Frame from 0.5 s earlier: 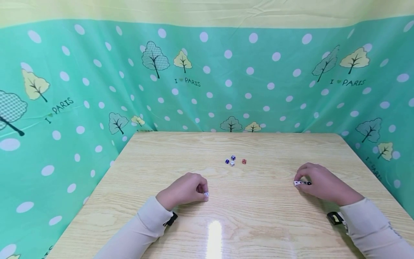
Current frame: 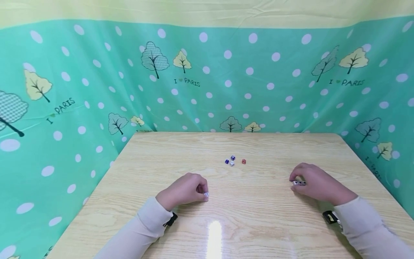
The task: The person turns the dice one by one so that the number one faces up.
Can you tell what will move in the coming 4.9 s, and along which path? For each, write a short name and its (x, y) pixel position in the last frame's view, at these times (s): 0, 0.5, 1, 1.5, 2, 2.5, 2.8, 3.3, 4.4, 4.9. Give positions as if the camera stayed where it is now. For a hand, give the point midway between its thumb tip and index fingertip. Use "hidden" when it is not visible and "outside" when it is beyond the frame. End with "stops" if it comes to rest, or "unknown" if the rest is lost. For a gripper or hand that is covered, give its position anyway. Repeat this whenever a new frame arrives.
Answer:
red die: (244, 161) (244, 161) (244, 161) (244, 161) (244, 161) (244, 161) (243, 161) (244, 164) (246, 178) (248, 185)
right hand: (290, 186) (280, 182) (267, 176) (253, 170) (245, 165) (242, 165) (242, 165) (242, 168) (246, 183) (247, 190)

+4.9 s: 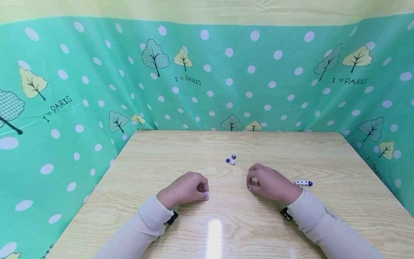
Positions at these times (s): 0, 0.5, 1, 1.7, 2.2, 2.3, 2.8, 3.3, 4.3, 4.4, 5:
red die: (249, 185) (250, 188) (249, 188) (248, 188) (248, 187) (249, 188) (251, 188) (252, 188) (252, 187) (252, 187) (257, 189)
right hand: (248, 190) (248, 193) (247, 193) (247, 193) (247, 192) (248, 191) (251, 192) (251, 192) (250, 194) (250, 194) (255, 194)

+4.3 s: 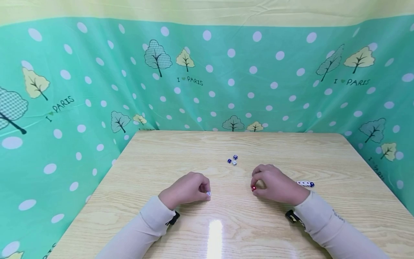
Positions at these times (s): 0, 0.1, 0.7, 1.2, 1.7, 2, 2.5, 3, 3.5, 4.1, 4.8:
red die: (254, 188) (254, 188) (259, 189) (269, 189) (282, 189) (290, 189) (292, 186) (293, 182) stops
right hand: (252, 194) (252, 194) (257, 195) (267, 195) (280, 194) (288, 195) (291, 190) (293, 187) (293, 187) (293, 188) (288, 187)

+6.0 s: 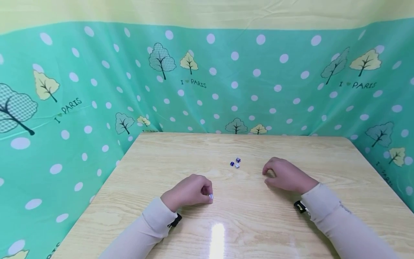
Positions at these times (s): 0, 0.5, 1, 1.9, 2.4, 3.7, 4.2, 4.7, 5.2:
blue die: (238, 160) (238, 160) (238, 160) (238, 160) (241, 163) (254, 179) (256, 185) (257, 189) (257, 188)
right hand: (263, 179) (253, 172) (241, 161) (237, 163) (240, 165) (252, 182) (255, 188) (256, 192) (255, 192)

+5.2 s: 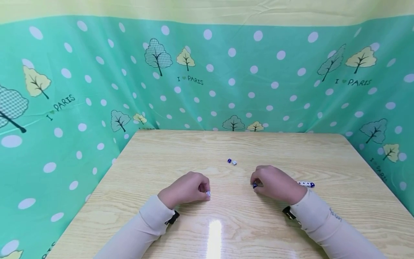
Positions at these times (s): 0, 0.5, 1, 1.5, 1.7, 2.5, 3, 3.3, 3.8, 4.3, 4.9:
blue die: (255, 186) (253, 185) (254, 186) (254, 187) (254, 186) (250, 188) (251, 188) (252, 188) (252, 188) (255, 186) (269, 186)
right hand: (253, 189) (252, 189) (253, 190) (253, 190) (251, 189) (249, 190) (251, 190) (253, 190) (250, 192) (254, 191) (268, 190)

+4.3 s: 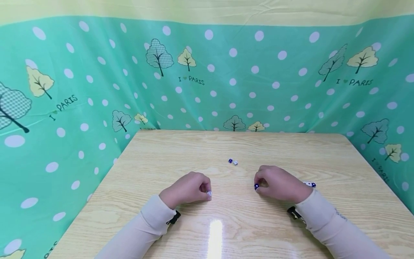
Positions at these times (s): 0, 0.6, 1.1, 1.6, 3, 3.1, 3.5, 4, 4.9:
blue die: (256, 186) (270, 186) (280, 183) (289, 177) (296, 184) (297, 184) (297, 184) hidden hidden
right hand: (255, 191) (269, 190) (278, 186) (288, 181) (296, 189) (297, 189) (297, 189) (286, 187) (250, 172)

